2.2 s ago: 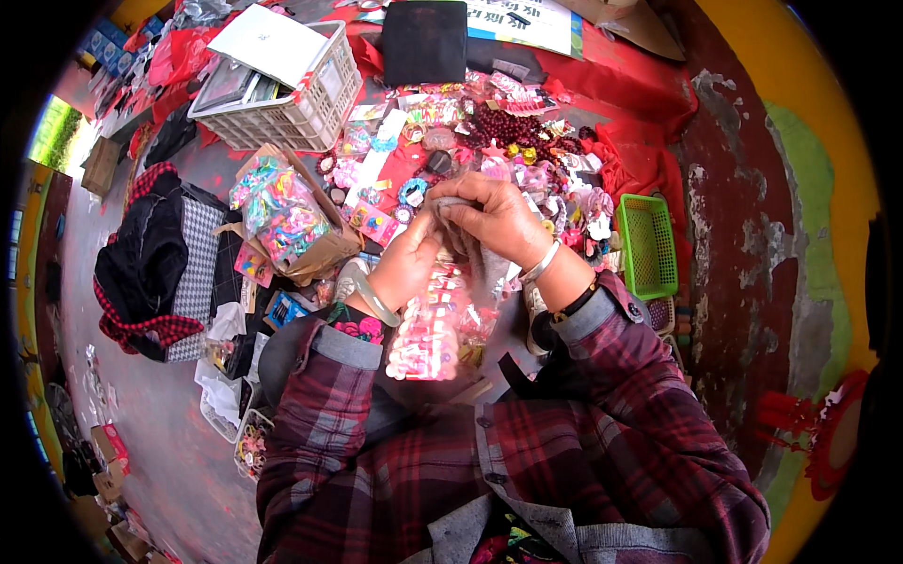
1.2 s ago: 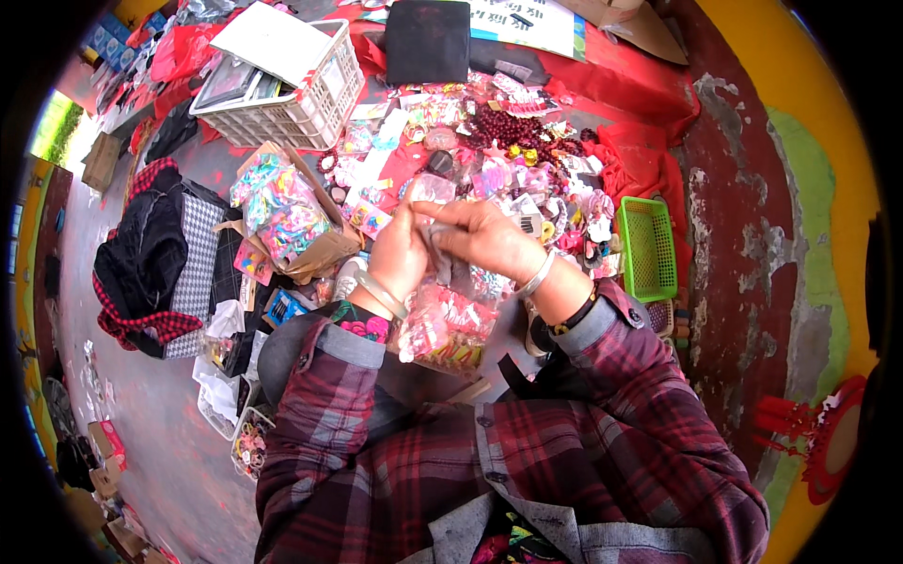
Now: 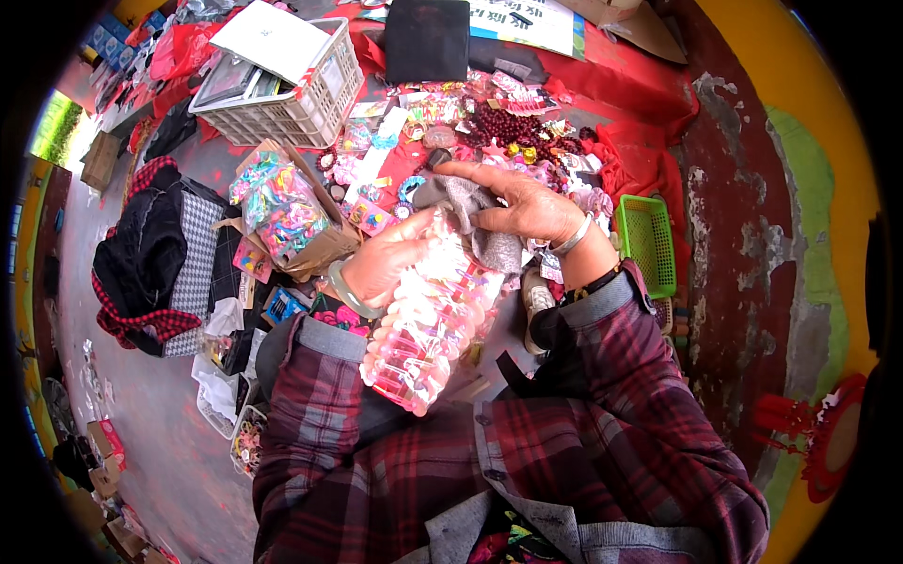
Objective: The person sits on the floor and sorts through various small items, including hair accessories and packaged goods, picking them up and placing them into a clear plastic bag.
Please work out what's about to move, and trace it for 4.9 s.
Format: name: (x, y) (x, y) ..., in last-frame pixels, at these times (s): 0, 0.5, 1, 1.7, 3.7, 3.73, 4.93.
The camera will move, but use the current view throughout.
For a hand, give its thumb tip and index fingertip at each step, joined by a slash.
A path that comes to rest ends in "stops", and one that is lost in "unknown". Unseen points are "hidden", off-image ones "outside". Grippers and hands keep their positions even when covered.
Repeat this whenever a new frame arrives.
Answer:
clear plastic packet of pink hair clips: (435, 307) (440, 326) (441, 328) (442, 337) (433, 296) (437, 288) (418, 239)
gray cloth: (473, 219) (487, 251) (477, 246) (492, 266) (502, 185) (519, 176) (490, 250)
left hand: (438, 241)/(462, 215) (444, 249)/(464, 248) (444, 242)/(456, 253) (445, 256)/(464, 269) (436, 233)/(451, 227) (431, 232)/(447, 224) (351, 177)/(370, 170)
right hand: (479, 222)/(442, 169) (462, 232)/(441, 227) (463, 222)/(437, 210) (466, 255)/(443, 244) (517, 151)/(513, 131) (539, 135)/(536, 114) (450, 226)/(444, 230)

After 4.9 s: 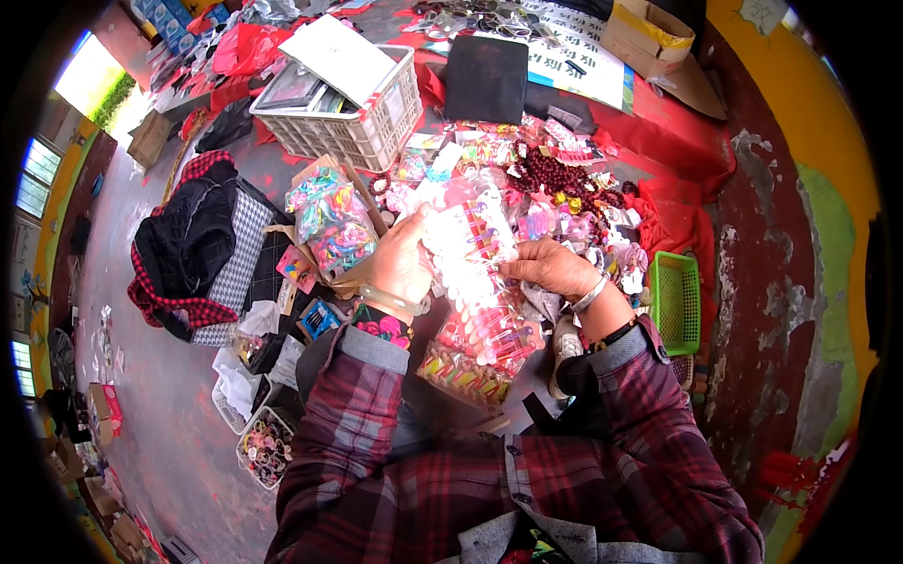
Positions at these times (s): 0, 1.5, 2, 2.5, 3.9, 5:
clear plastic packet of pink hair clips: (473, 275) (481, 281) (482, 299) (486, 303) (465, 287) (489, 310)
gray cloth: (536, 293) (544, 234) (501, 253) (503, 253) (616, 195) (520, 252)
left hand: (419, 209)/(437, 204) (478, 249)/(482, 218) (475, 259)/(478, 210) (481, 266)/(491, 225) (456, 249)/(469, 223) (483, 237)/(501, 230)
right hand: (503, 267)/(496, 270) (564, 198)/(558, 200) (502, 253)/(493, 215) (495, 251)/(496, 233) (646, 175)/(639, 169) (513, 222)/(513, 220)

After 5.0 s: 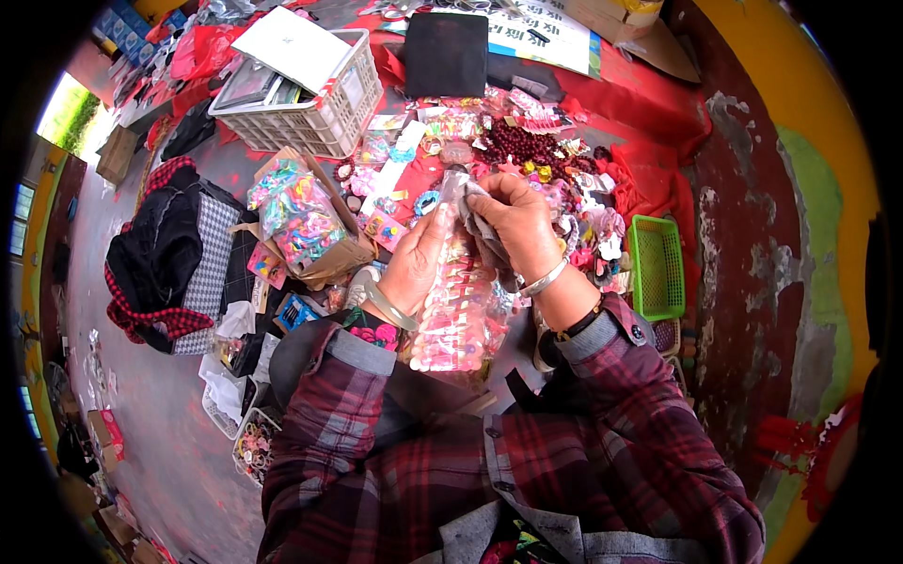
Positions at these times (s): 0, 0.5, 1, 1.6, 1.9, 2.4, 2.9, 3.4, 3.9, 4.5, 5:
clear plastic packet of pink hair clips: (454, 289) (458, 293) (456, 292) (444, 296) (453, 294) (450, 292) (448, 290) (439, 283) (438, 265) (434, 262) (421, 249)
gray cloth: (483, 226) (464, 240) (474, 247) (473, 248) (481, 245) (489, 244) (498, 246) (504, 242) (621, 178) (474, 188) (400, 229)
left hand: (440, 214)/(461, 205) (427, 214)/(452, 207) (436, 214)/(461, 206) (439, 224)/(454, 212) (458, 241)/(467, 213) (455, 254)/(467, 210) (452, 248)/(464, 209) (454, 242)/(467, 195) (416, 212)/(428, 185) (402, 196)/(420, 182) (362, 188)/(392, 176)
right hand: (472, 195)/(472, 193) (451, 222)/(447, 219) (462, 214)/(455, 215) (464, 224)/(447, 217) (467, 216)/(461, 214) (480, 223)/(472, 219) (490, 216)/(475, 209) (500, 199)/(483, 187) (673, 116)/(658, 106) (488, 170)/(481, 125) (432, 258)/(401, 211)

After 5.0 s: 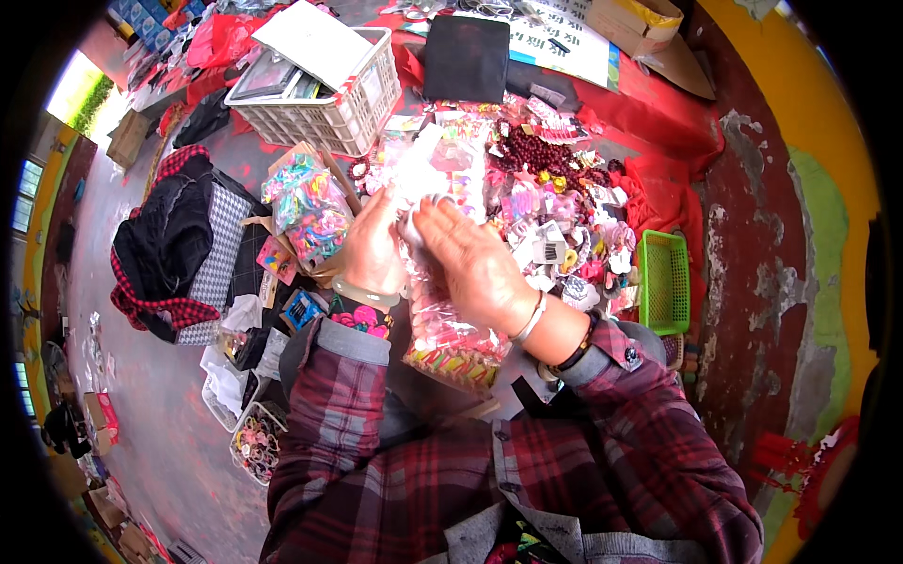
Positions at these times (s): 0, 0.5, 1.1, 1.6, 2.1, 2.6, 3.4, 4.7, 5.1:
clear plastic packet of pink hair clips: (440, 254) (467, 275) (454, 253) (450, 241) (448, 251) (466, 258) (477, 257) (473, 293) (474, 293)
gray cloth: (420, 233) (469, 181) (556, 143) (539, 233) (527, 212) (495, 227) (493, 230) (602, 177) (561, 198)
left hand: (384, 189)/(415, 178) (439, 218)/(461, 210) (407, 199)/(426, 185) (400, 196)/(418, 183) (418, 205)/(426, 184) (455, 218)/(460, 190) (471, 244)/(461, 187) (471, 250)/(485, 231) (450, 238)/(473, 237)
right hand: (451, 263)/(423, 215) (494, 201)/(475, 157) (600, 131)/(589, 112) (566, 186)/(549, 181) (552, 185)/(545, 179) (500, 212)/(492, 188) (490, 220)/(487, 198) (652, 152)/(632, 141) (594, 207)/(552, 189)

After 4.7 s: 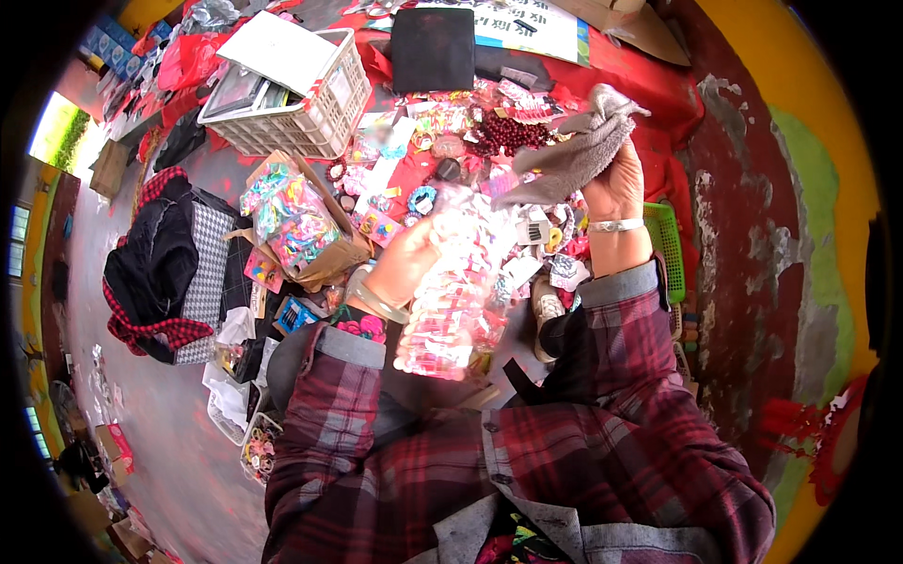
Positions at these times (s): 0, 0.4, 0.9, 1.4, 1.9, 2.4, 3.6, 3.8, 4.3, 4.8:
clear plastic packet of pink hair clips: (454, 282) (455, 282) (449, 300) (462, 286) (457, 266) (458, 255) (410, 195) (426, 205) (410, 196) (432, 235)
gray cloth: (576, 152) (529, 177) (472, 217) (501, 202) (567, 174) (481, 165) (411, 245) (426, 210) (406, 249) (443, 175)
left hand: (448, 239)/(462, 218) (426, 228)/(450, 226) (449, 242)/(471, 247) (461, 284)/(483, 257) (451, 259)/(469, 235) (422, 210)/(450, 203) (368, 188)/(408, 179) (388, 199)/(416, 186) (366, 190)/(406, 181) (392, 197)/(424, 192)
right hand: (624, 122)/(603, 112) (563, 182)/(521, 168) (469, 239)/(460, 207) (487, 181)/(482, 180) (599, 129)/(572, 132) (469, 183)/(480, 150) (406, 305)/(422, 289) (414, 262)/(420, 235) (411, 304)/(423, 293) (436, 229)/(443, 223)

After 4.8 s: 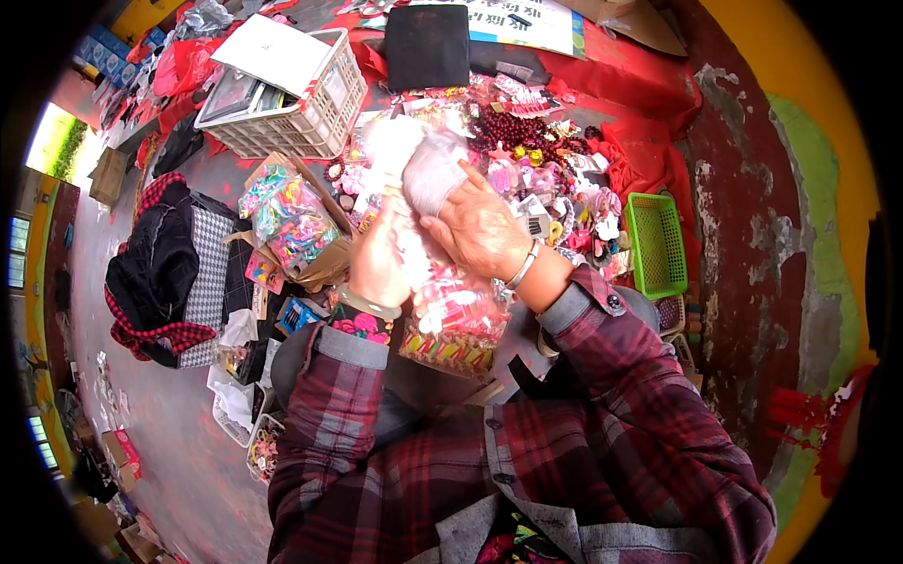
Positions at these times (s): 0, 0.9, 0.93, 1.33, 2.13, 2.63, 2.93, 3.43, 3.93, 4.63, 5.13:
clear plastic packet of pink hair clips: (426, 233) (361, 197) (361, 197) (309, 189) (332, 181) (312, 168) (310, 179) (301, 168) (302, 174) (321, 169) (340, 169)
gray cloth: (435, 172) (443, 261) (441, 264) (468, 234) (403, 206) (470, 230) (514, 176) (426, 276) (414, 262) stops
left hand: (384, 196)/(416, 189) (327, 188)/(352, 169) (331, 189)/(355, 169) (303, 190)/(323, 162) (330, 189)/(356, 161) (321, 198)/(350, 171) (303, 191)/(329, 161) (327, 200)/(346, 175) (326, 205)/(356, 187) (342, 203)/(370, 188) (362, 194)/(390, 188)
right hand: (430, 226)/(437, 220) (434, 213)/(416, 215) (435, 213)/(416, 214) (467, 183)/(447, 193) (421, 233)/(414, 228) (463, 193)/(456, 181) (544, 136)/(535, 129) (431, 221)/(405, 216) (411, 244)/(395, 216) (409, 244)/(402, 229) (414, 240)/(408, 230)

